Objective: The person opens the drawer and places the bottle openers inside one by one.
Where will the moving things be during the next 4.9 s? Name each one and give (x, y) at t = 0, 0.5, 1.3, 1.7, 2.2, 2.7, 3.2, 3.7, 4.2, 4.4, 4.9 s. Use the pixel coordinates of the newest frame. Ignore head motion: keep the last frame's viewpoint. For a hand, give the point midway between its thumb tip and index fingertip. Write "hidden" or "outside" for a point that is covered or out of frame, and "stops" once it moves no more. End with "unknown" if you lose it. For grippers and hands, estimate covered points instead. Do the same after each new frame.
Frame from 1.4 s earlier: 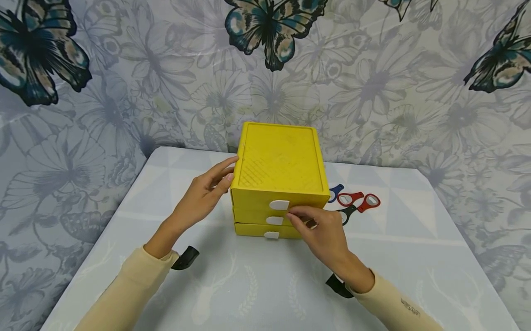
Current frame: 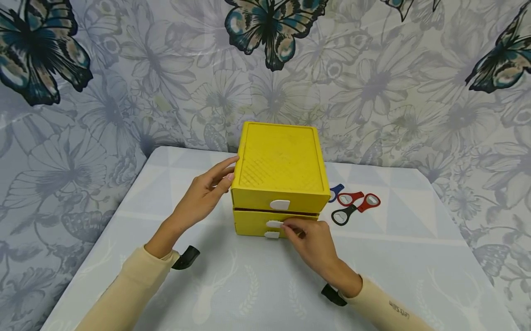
yellow middle drawer with white handle: (275, 222) (275, 224) (274, 235) (274, 240) (274, 245) stops
right hand: (281, 230) (281, 241) (280, 264) (279, 277) (279, 291) (284, 299) (301, 286) (325, 246) (341, 225) (346, 221) (352, 216)

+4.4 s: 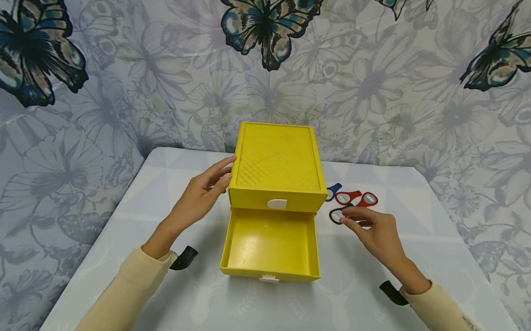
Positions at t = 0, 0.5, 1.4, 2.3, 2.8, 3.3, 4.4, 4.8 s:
black bottle opener: (340, 213) (340, 213) (342, 213) (342, 215) (342, 218) (342, 216) (345, 213) (334, 222)
right hand: (343, 219) (349, 214) (345, 216) (343, 220) (343, 224) (343, 223) (349, 223) (340, 233)

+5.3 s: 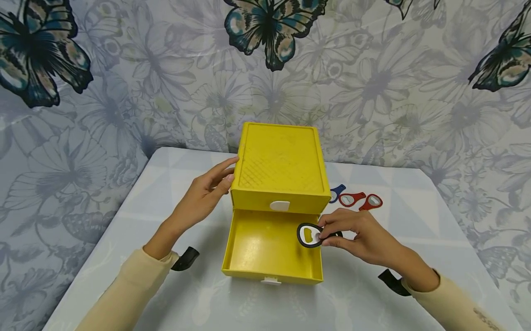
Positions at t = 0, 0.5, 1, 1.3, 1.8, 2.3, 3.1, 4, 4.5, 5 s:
black bottle opener: (318, 235) (296, 240) (274, 242) (265, 245) (259, 246) (251, 245) stops
right hand: (323, 244) (299, 250) (274, 252) (265, 255) (259, 255) (250, 253) (268, 260) (313, 237) (341, 214) (367, 202)

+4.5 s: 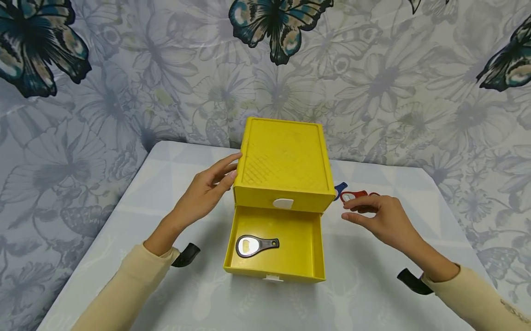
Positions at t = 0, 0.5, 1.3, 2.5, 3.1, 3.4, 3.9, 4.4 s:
red bottle opener: (374, 195) (374, 195) (373, 198) (374, 204) (374, 202) (370, 204) (362, 215) (340, 228)
right hand: (345, 214) (371, 201) (376, 196) (370, 200) (366, 200) (362, 203) (358, 221) (332, 235)

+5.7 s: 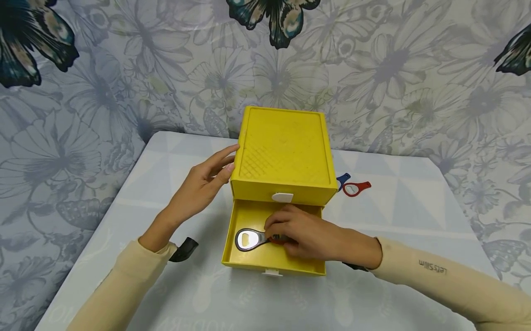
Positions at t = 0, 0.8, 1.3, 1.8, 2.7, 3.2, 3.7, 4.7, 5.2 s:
yellow middle drawer with white handle: (275, 237) (275, 237) (275, 237) (275, 237) (277, 238) (277, 229) (278, 219) (279, 210) (279, 210)
red bottle opener: (282, 236) (277, 226) (289, 224) (289, 224) (289, 224) (289, 224) hidden hidden hidden
right hand: (273, 244) (275, 231) (276, 248) (275, 302) (277, 285) (280, 264) (282, 236) (284, 215) (287, 228)

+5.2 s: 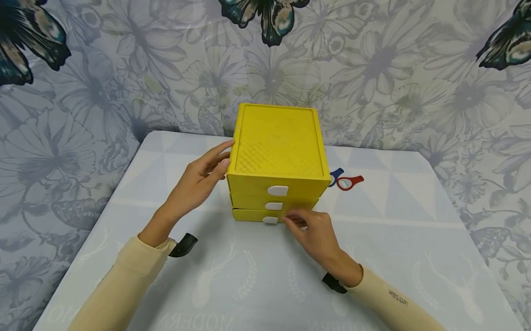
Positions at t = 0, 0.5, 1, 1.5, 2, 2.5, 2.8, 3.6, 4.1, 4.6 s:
yellow bottom drawer with white handle: (270, 217) (270, 217) (269, 219) (270, 225) (270, 234) (269, 242) stops
right hand: (283, 222) (278, 226) (275, 226) (275, 241) (274, 262) (275, 283) (276, 290) (296, 267) (327, 225) (344, 202)

